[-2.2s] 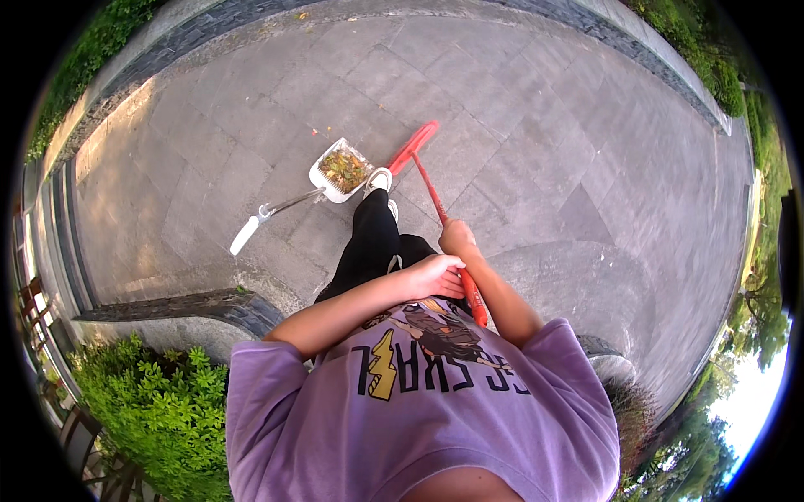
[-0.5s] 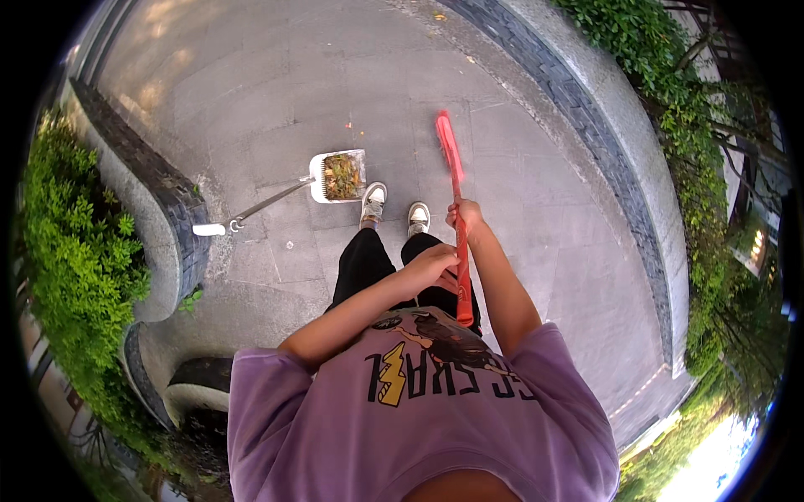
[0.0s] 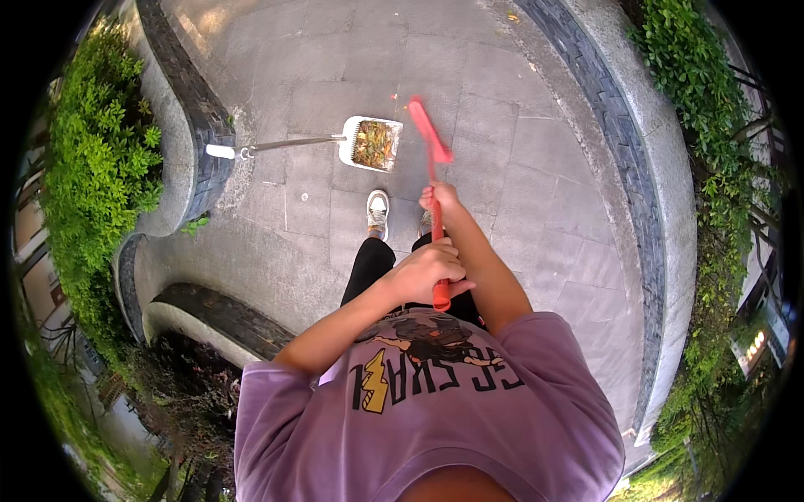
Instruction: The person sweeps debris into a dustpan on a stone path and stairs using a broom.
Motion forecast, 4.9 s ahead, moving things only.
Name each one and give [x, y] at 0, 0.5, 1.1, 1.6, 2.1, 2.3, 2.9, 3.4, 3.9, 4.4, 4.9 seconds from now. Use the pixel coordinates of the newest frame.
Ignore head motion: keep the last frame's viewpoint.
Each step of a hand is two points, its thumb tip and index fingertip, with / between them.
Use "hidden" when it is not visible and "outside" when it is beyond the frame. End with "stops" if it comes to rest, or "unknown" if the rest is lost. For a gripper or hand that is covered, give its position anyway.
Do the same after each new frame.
red broom: [431, 161] [420, 181] [338, 167] [327, 159] [355, 165] [341, 165] [363, 163] [352, 152] [341, 150] [377, 142] [377, 149]
left hand: [469, 286]/[446, 284] [433, 304]/[416, 304] [320, 312]/[306, 303] [317, 293]/[306, 286] [330, 295]/[317, 286] [323, 290]/[312, 283] [327, 289]/[318, 282] [321, 289]/[311, 283] [312, 291]/[323, 284] [231, 162]/[237, 133] [244, 174]/[240, 167]
right hand: [429, 180]/[430, 184] [418, 195]/[419, 202] [368, 187]/[367, 191] [356, 182]/[355, 187] [377, 188]/[378, 192] [363, 189]/[365, 192] [379, 184]/[379, 187] [370, 172]/[369, 172] [363, 174]/[363, 176] [393, 185]/[387, 187] [401, 198]/[392, 198]

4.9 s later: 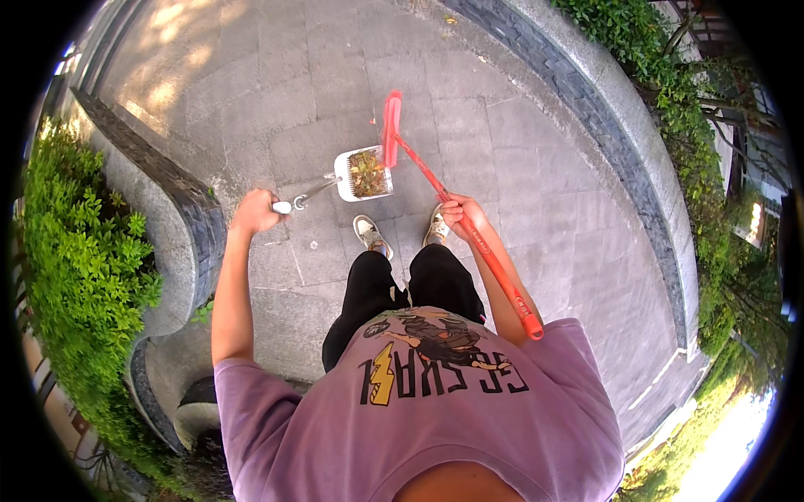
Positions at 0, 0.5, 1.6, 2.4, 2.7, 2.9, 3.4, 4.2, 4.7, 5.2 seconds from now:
red broom: [413, 156] [409, 162] [393, 186] [392, 180] [366, 181] [366, 162] [362, 155] [353, 178] [341, 156] [344, 186]
white long-handled dustpan: [361, 174] [347, 184] [332, 206] [332, 205] [332, 204] [331, 204] [331, 201] [338, 211] stops
left hand: [283, 216]/[275, 210] [282, 255]/[274, 257] [276, 282]/[268, 282] [274, 281]/[270, 280] [273, 280]/[267, 279] [278, 282]/[272, 282] [283, 285]/[276, 286] [314, 307]/[309, 309] stops
right hand: [449, 192]/[442, 195] [461, 200]/[450, 203] [411, 213]/[409, 219] [409, 203]/[407, 208] [397, 203]/[399, 209] [403, 188]/[400, 194] [383, 170]/[386, 174] [388, 181]/[392, 183] [378, 166]/[381, 170] [394, 183]/[396, 187]

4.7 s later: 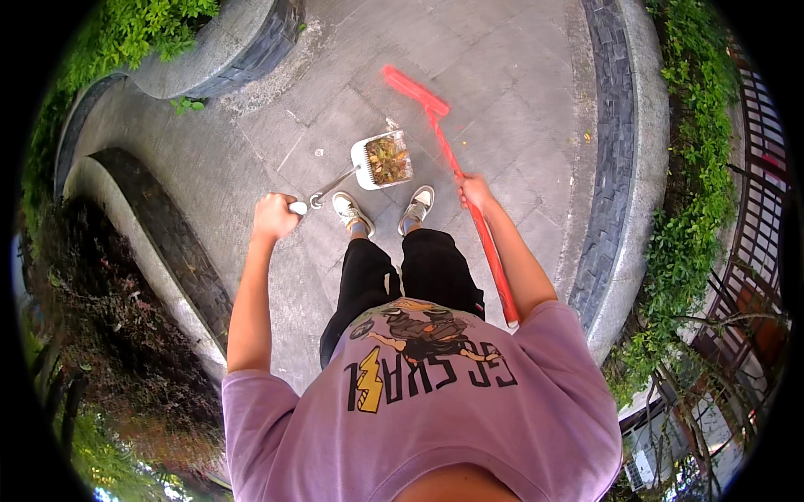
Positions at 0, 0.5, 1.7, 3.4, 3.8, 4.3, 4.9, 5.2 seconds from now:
red broom: [441, 138] [418, 160] [419, 187] [417, 168] [400, 174] [410, 183] [412, 157] [399, 167]
left hand: [293, 214]/[293, 211] [294, 212]/[292, 209] [295, 188]/[288, 177] [418, 314]/[433, 307] [425, 347]/[441, 335] [433, 370]/[452, 356] [423, 299]/[436, 291] [425, 322]/[437, 313]
right hand: [455, 177]/[452, 181] [452, 203]/[450, 206] [417, 230]/[414, 232] [420, 189]/[419, 192] [414, 205]/[413, 210] [429, 213]/[425, 216] [419, 175]/[419, 180] [414, 190]/[410, 193]

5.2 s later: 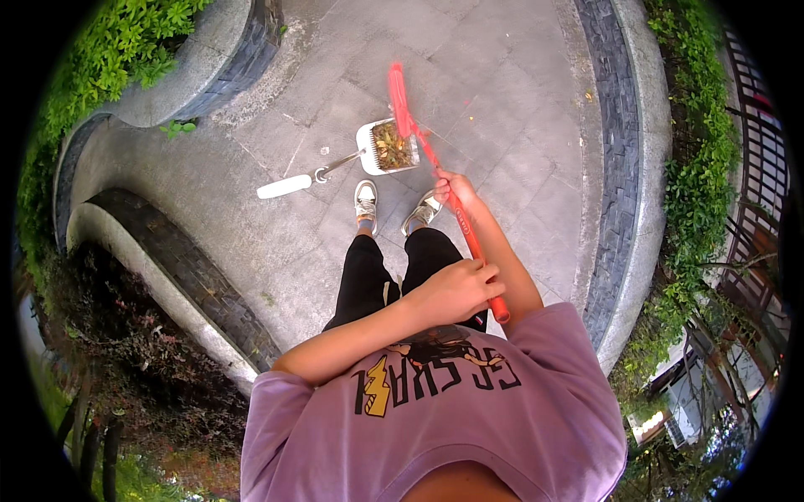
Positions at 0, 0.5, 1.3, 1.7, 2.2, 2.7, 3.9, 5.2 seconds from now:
red broom: [425, 144] [440, 146] [403, 177] [403, 178] [409, 173] [415, 158] [401, 140] [442, 165]
left hand: [485, 302]/[496, 291] [495, 314]/[506, 306] [442, 303]/[437, 297] [436, 319]/[440, 315] [438, 329]/[459, 325] [456, 330]/[484, 317] [392, 278]/[418, 261] [314, 187]/[306, 180]
right hand: [439, 169]/[436, 173] [459, 177]/[453, 182] [411, 197]/[413, 204] [416, 199]/[414, 205] [427, 197]/[425, 203] [443, 184]/[441, 190] [423, 177]/[418, 181] [443, 195]/[442, 198]

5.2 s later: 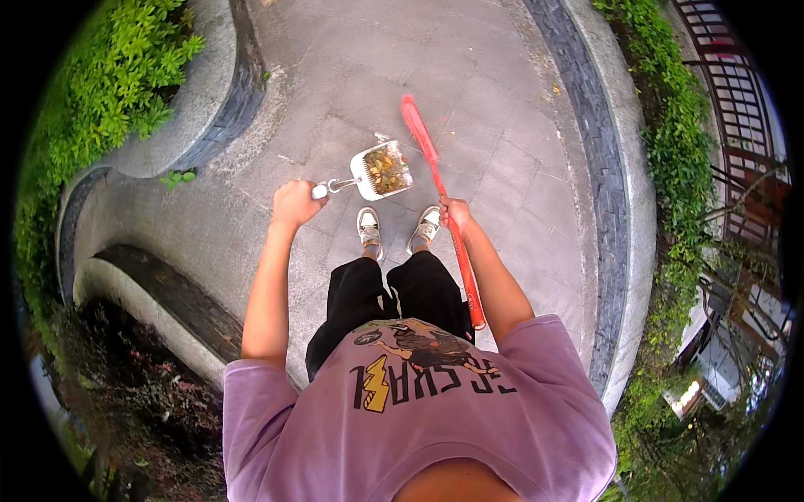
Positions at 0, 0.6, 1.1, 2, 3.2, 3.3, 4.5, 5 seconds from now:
red broom: [435, 169] [424, 177] [429, 176] [427, 171] [486, 147] [480, 126] outside outside
white long-handled dustpan: [378, 172] [378, 172] [378, 175] [379, 172] [379, 96] [372, 72] outside outside
left hand: [324, 200]/[315, 196] [334, 198]/[319, 196] [334, 201]/[319, 198] [334, 198]/[320, 198] [299, 151]/[293, 173] [299, 136]/[294, 159] outside outside
right hand: [441, 197]/[440, 200] [439, 208]/[438, 211] [446, 210]/[445, 213] [442, 210]/[441, 212] [483, 155]/[488, 158] [479, 135]/[486, 139] outside outside

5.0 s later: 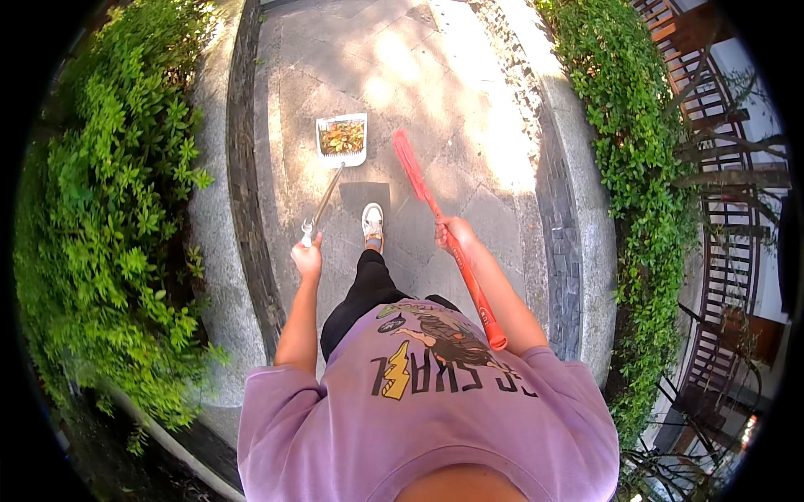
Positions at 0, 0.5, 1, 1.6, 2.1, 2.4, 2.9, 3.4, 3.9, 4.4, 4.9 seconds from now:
red broom: [433, 207] [420, 93] [424, 22] outside outside outside outside outside outside outside outside
white long-handled dustpan: [342, 143] [343, 114] [346, 65] outside outside outside outside outside outside outside outside
left hand: [319, 234]/[314, 246] [309, 193]/[301, 204] [310, 85]/[305, 98] [323, 5]/[319, 12] outside outside outside outside outside outside outside
right hand: [436, 219]/[440, 221] [427, 102]/[431, 102] [424, 28]/[428, 28] outside outside outside outside outside outside outside outside

